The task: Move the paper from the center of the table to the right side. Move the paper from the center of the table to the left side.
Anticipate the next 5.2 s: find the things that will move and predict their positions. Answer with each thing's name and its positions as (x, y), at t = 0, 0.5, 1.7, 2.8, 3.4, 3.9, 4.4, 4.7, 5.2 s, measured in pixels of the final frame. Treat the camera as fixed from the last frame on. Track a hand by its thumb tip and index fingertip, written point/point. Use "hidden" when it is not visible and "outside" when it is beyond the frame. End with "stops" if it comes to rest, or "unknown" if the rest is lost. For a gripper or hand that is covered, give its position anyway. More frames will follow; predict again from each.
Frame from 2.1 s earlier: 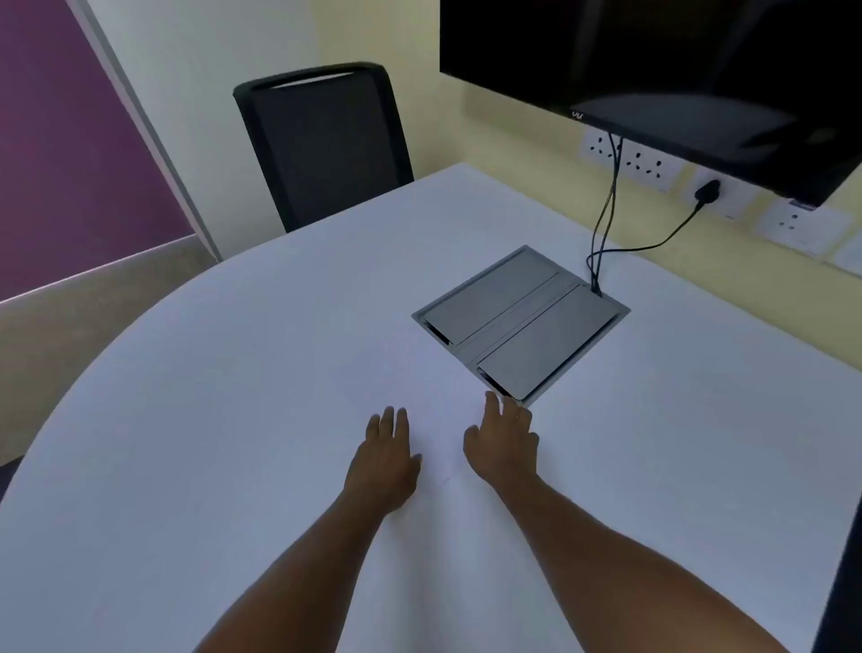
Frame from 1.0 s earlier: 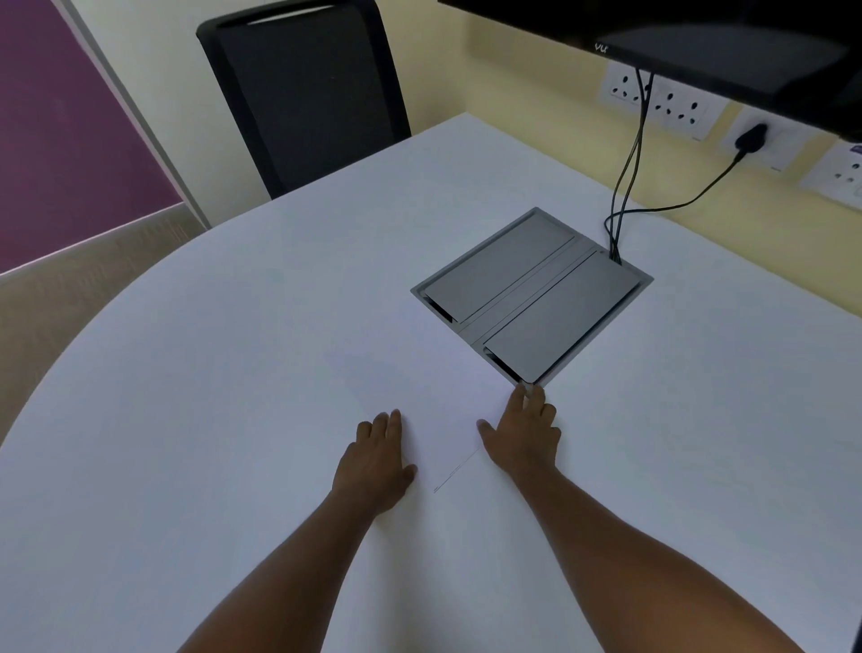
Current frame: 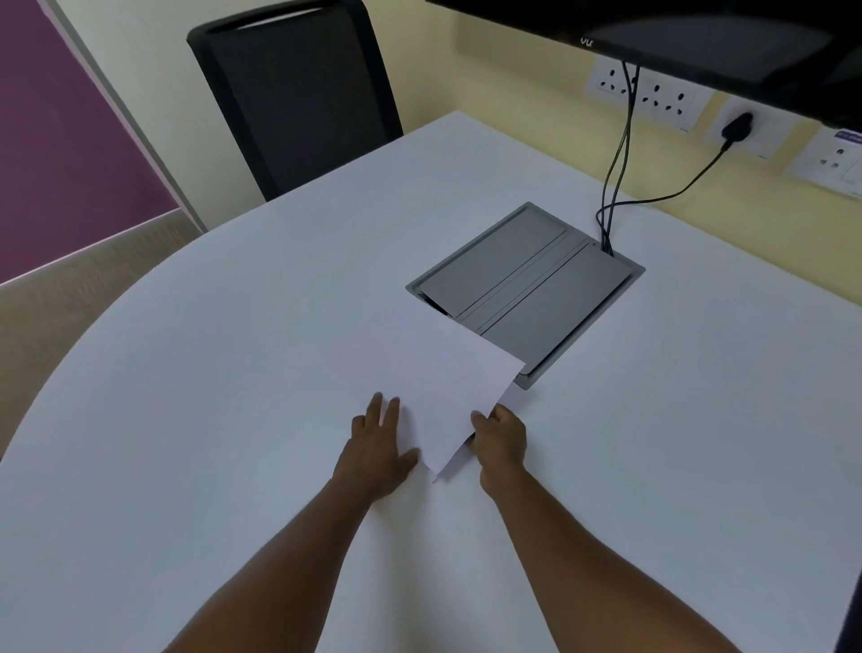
white paper sheet: (428, 384) (505, 363) (698, 424) (726, 433) stops
white paper sheet: hidden (423, 396) (423, 396) (423, 396) (423, 396) (422, 389) (428, 391) (416, 382) (309, 433)
left hand: (418, 447)/(393, 395) (427, 364)/(428, 374) (638, 400)/(645, 415) (559, 379)/(548, 383) (423, 427)/(381, 389) (420, 439)/(381, 391) (420, 436)/(371, 386) (353, 397)/(316, 381) (170, 429)/(187, 445)
right hand: (475, 418)/(468, 421) (572, 417)/(568, 406) (820, 488)/(818, 488) (678, 424)/(683, 407) (483, 416)/(509, 385) (471, 409)/(489, 385) (471, 419)/(468, 418) (470, 406)/(466, 399) (379, 435)/(376, 421)

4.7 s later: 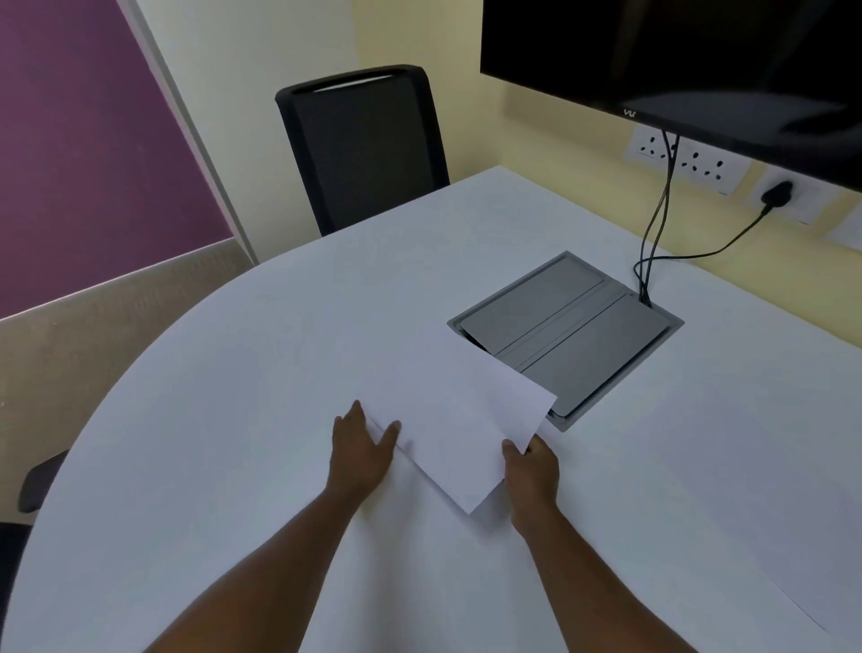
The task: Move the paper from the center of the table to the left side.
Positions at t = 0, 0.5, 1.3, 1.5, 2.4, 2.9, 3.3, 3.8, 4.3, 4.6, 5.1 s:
white paper sheet: (454, 413) (347, 455) (240, 556) (234, 557) (203, 568) (189, 576) (139, 608) stops
left hand: (396, 421)/(360, 403) (229, 436)/(240, 453) (93, 617)/(86, 621) (91, 628)/(84, 636) (60, 632)/(89, 601) (68, 636)/(90, 620) outside/(35, 627) outside outside outside outside
right hand: (508, 441)/(505, 434) (420, 461)/(417, 447) (328, 509)/(321, 519) (321, 498)/(328, 484) (286, 526)/(314, 486) (276, 557)/(301, 511) (216, 580)/(239, 523) outside outside outside outside

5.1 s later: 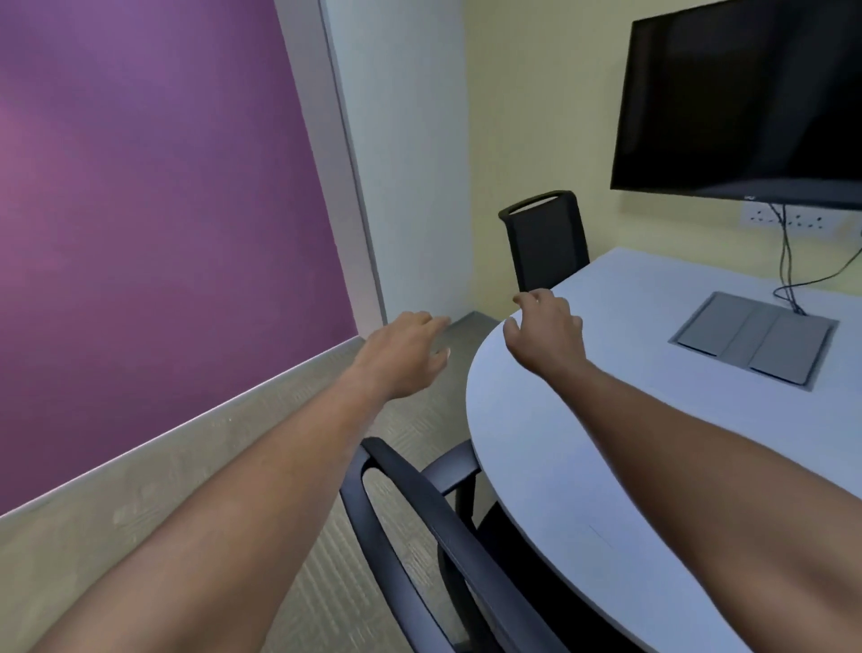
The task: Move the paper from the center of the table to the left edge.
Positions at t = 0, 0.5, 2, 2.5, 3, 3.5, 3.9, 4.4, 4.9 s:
white paper sheet: (715, 396) (715, 396) (715, 396) (715, 396) (715, 396) (715, 396) (715, 396) (715, 396) (674, 396)
left hand: (447, 347)/(446, 316) (397, 324)/(402, 306) (476, 245)/(479, 245) (530, 257)/(540, 254) (594, 274)/(604, 273) (625, 307)/(637, 306) (646, 324)/(661, 321) (646, 351)/(665, 348) (642, 348)/(663, 340)
right hand: (517, 319)/(521, 302) (477, 330)/(480, 343) (519, 267)/(534, 267) (558, 285)/(576, 285) (630, 313)/(651, 316) (650, 341)/(674, 346) (663, 352)/(690, 359) (644, 378)/(686, 389) (660, 371)/(689, 387)

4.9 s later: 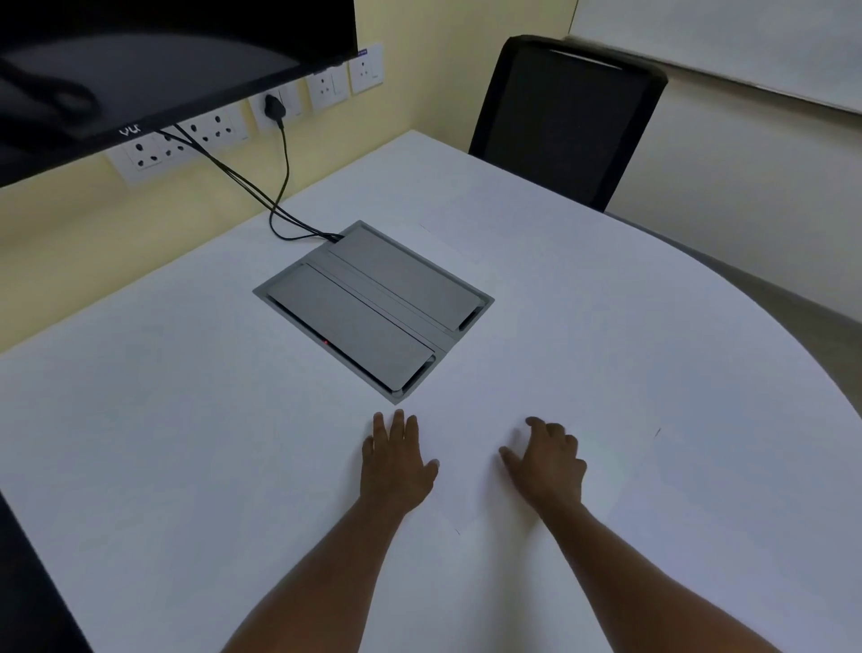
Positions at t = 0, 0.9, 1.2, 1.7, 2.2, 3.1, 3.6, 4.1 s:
white paper sheet: (485, 431) (478, 422) (480, 433) (445, 404) (349, 377) (229, 472) (244, 480) (241, 485)
left hand: (434, 455)/(407, 414) (433, 472)/(403, 428) (425, 476)/(393, 434) (359, 453)/(348, 475) (290, 481)/(293, 473) (105, 549)/(91, 559) (115, 549)/(122, 550) (118, 544)/(116, 537)
right hand: (503, 447)/(533, 418) (548, 393)/(586, 410) (523, 427)/(525, 432) (476, 399)/(471, 392) (379, 386)/(374, 373) (294, 454)/(300, 469) (307, 470)/(305, 492) (302, 476)/(307, 505)

